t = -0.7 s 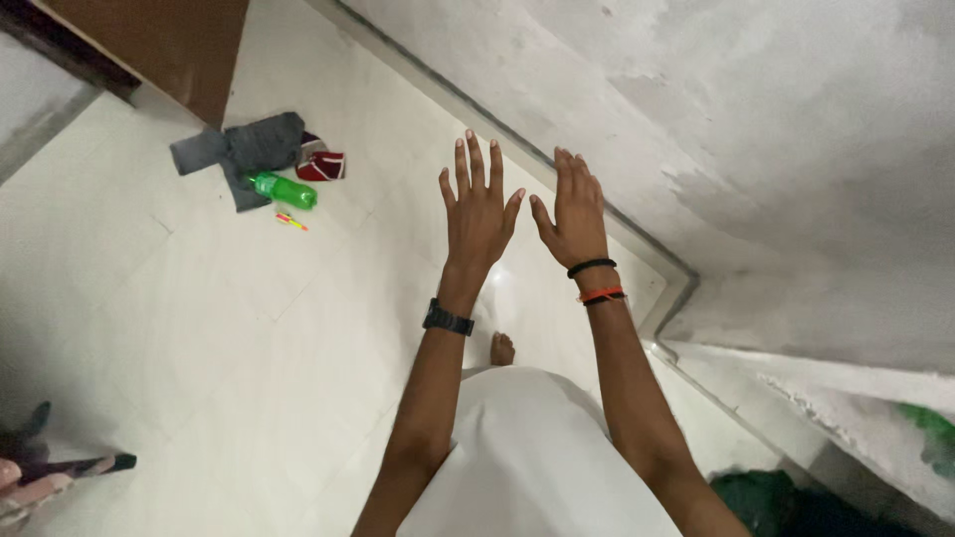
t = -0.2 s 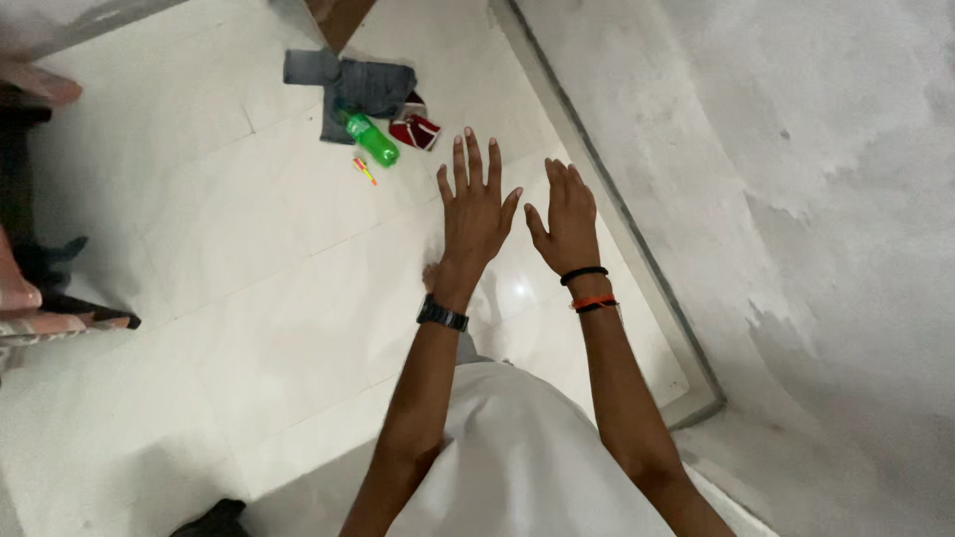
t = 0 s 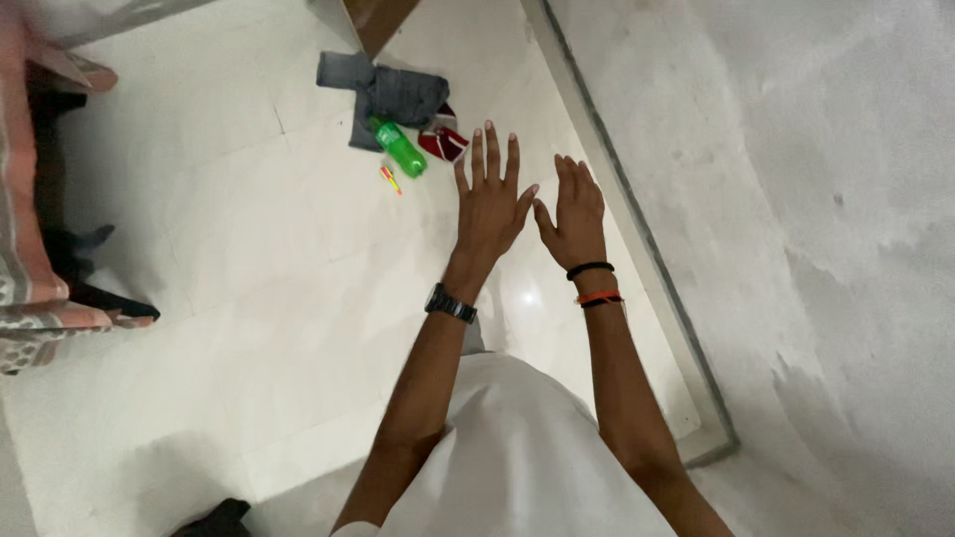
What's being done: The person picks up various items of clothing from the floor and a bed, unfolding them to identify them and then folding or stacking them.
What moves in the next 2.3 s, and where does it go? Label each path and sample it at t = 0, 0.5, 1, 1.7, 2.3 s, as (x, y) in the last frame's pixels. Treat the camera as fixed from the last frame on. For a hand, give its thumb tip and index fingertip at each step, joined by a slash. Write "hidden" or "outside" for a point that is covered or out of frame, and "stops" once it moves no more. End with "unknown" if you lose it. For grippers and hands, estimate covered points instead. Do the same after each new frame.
left hand: (538, 184)/(513, 133) (438, 58)/(405, 11) outside outside outside
right hand: (537, 201)/(561, 157) (456, 61)/(471, 7) outside outside (409, 9)/outside

